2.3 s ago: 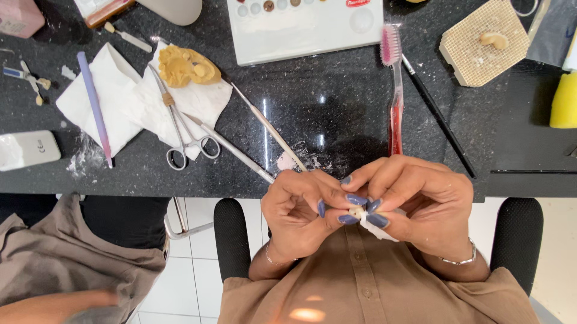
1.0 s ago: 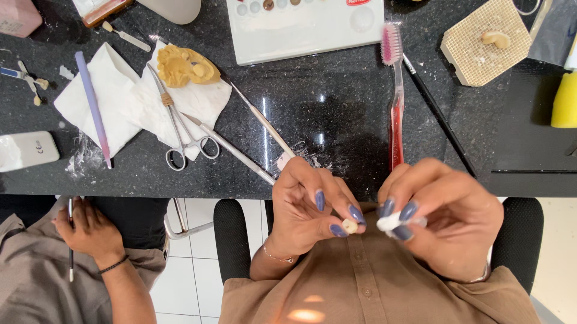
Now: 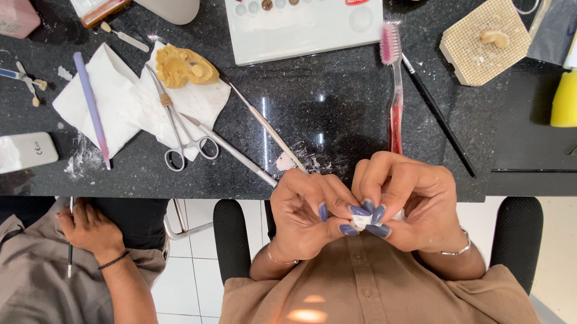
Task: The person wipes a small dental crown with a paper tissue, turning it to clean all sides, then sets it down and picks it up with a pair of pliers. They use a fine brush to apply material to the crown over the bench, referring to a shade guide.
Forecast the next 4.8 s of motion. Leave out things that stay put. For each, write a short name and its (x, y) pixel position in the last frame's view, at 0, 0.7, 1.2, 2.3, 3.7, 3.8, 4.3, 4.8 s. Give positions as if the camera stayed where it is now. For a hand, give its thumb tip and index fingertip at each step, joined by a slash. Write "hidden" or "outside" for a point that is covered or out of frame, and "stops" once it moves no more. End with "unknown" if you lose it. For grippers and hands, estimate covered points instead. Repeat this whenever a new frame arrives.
small ivory dental crown: (357, 226) (356, 223) (356, 225) (350, 217) hidden hidden hidden hidden
crumpled white paper tissue: (365, 220) (363, 218) (361, 220) (356, 212) (371, 199) (371, 208) (376, 183) (376, 191)
left hand: (349, 224)/(319, 204) (347, 222)/(317, 205) (347, 222)/(316, 204) (342, 214)/(312, 193) (362, 202)/(339, 167) (363, 205)/(341, 174) (368, 188)/(344, 176) (370, 193)/(352, 181)
right hand: (372, 226)/(389, 217) (371, 227)/(386, 216) (370, 226)/(386, 216) (363, 219)/(377, 211) (383, 196)/(382, 189) (382, 204)/(379, 193) (380, 178)/(386, 168) (384, 192)/(393, 180)

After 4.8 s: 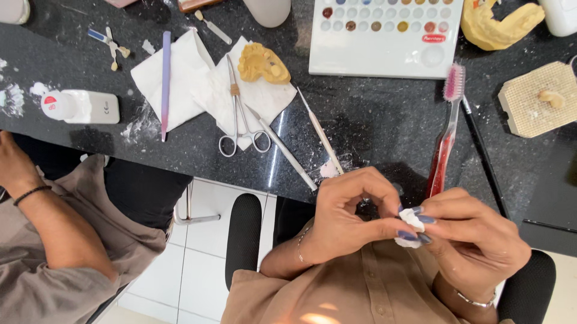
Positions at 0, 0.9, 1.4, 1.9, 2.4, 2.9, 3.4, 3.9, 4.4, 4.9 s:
crumpled white paper tissue: (410, 225) (406, 203) (407, 211) (409, 208) hidden hidden hidden hidden hidden hidden
left hand: (409, 226)/(393, 211) (409, 205)/(398, 193) (400, 205)/(394, 189) (393, 200)/(394, 186) (376, 199)/(372, 191) (392, 313)/(399, 319) unknown
right hand: (417, 228)/(430, 219) (414, 213)/(425, 198) (422, 219)/(433, 204) (422, 206)/(434, 196) outside outside outside outside (523, 209)/(531, 214) (391, 240)/(384, 227)

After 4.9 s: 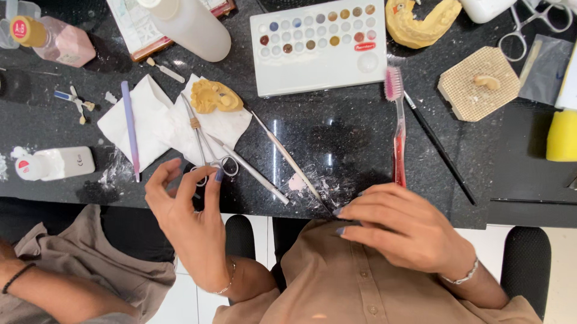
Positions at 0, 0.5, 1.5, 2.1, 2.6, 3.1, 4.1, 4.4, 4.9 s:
small ivory dental crown: hidden hidden hidden hidden (316, 203) (328, 198) (332, 196) (334, 199) (333, 201)
curved metal tweezer pliers: hidden hidden outside outside (573, 227) (524, 273) (358, 231) stops
left hand: (216, 177)/(210, 170) (178, 181)/(175, 179) (186, 186)/(180, 174) (253, 213)/(250, 209) (308, 205)/(311, 192) (319, 199)/(326, 193) (325, 197)/(330, 189) stops
right hand: (361, 234)/(350, 223) (361, 234)/(355, 222) (416, 224)/(412, 219) (571, 196)/outside unknown

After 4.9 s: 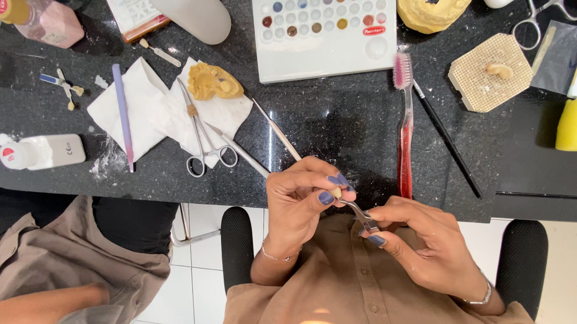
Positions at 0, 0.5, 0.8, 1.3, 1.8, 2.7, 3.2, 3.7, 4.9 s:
small ivory dental crown: (336, 193) (338, 188) (338, 189) (326, 182) hidden hidden (340, 218) (380, 210) hidden
crumpled white paper tissue: hidden hidden hidden hidden hidden hidden hidden (378, 177) (353, 199)
curved metal tweezer pliers: (368, 223) (370, 215) (369, 217) (371, 225) (384, 215) hidden hidden (448, 188) (421, 223)
left hand: (330, 193)/(334, 184) (330, 191)/(336, 181) (328, 189)/(336, 181) (317, 182)/(323, 174) (320, 192)/(312, 183) (269, 181)/(271, 173) (345, 222)/(351, 215) (388, 218)/(391, 204) (347, 226)/(351, 211)
right hand: (374, 237)/(372, 215) (374, 232)/(370, 212) (374, 231)/(367, 208) (375, 234)/(372, 214) (385, 230)/(378, 203) outside (575, 48)/outside (414, 184)/(418, 173) (410, 232)/(410, 221)

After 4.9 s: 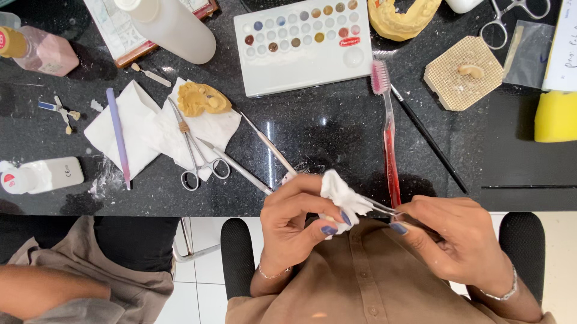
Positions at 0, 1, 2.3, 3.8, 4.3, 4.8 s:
crumpled white paper tissue: (341, 198) (326, 190) (330, 199) (335, 201) (318, 175) (373, 197)
curved metal tweezer pliers: (397, 214) (389, 231) (390, 241) (378, 234) (378, 229) (403, 220)
left hand: (336, 224)/(340, 210) (319, 210)/(325, 200) (329, 219)/(329, 208) (320, 224)/(335, 216) (322, 182)/(319, 176) (368, 232)/(365, 217)
right hand: (400, 228)/(400, 217) (390, 245)/(398, 237) (389, 255)/(397, 247) (373, 244)/(395, 246) (375, 242)/(401, 242) (394, 231)/(379, 222)

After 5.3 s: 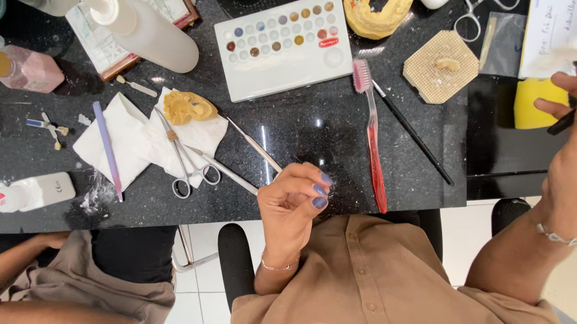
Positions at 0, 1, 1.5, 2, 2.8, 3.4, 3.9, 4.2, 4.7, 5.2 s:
small ivory dental crown: hidden (319, 196) (322, 194) (328, 199) (323, 222) (229, 211) (205, 237) (182, 233) (187, 123) (293, 64)
crumpled white paper tissue: (412, 139) (530, 24) stops
curved metal tweezer pliers: (563, 122) (375, 230) (378, 229) (375, 229) (364, 237) (266, 242) (242, 258) (230, 260) (243, 179) (308, 107)
white-handled fine brush: (269, 159) (269, 159) (269, 159) (269, 159) (269, 159) (269, 159) (261, 169) (262, 169) (411, 148) (455, 99)
left hand: (326, 199)/(320, 195) (320, 204)/(319, 188) (318, 198)/(321, 187) (324, 202)/(326, 190) (366, 244)/(368, 233) (251, 236)/(271, 234) (241, 258)/(257, 244) (220, 257)/(238, 245) (235, 163)/(247, 167) (306, 92)/(315, 100)
right hand: (559, 114)/(541, 114) (380, 243)/(393, 256) (383, 240)/(396, 258) (380, 242)/(393, 257) (364, 250)/(364, 238) (345, 217)/(322, 195) (274, 173)/(276, 166) (273, 162)/(277, 156) (340, 135)/(358, 107) (403, 73)/(402, 65)

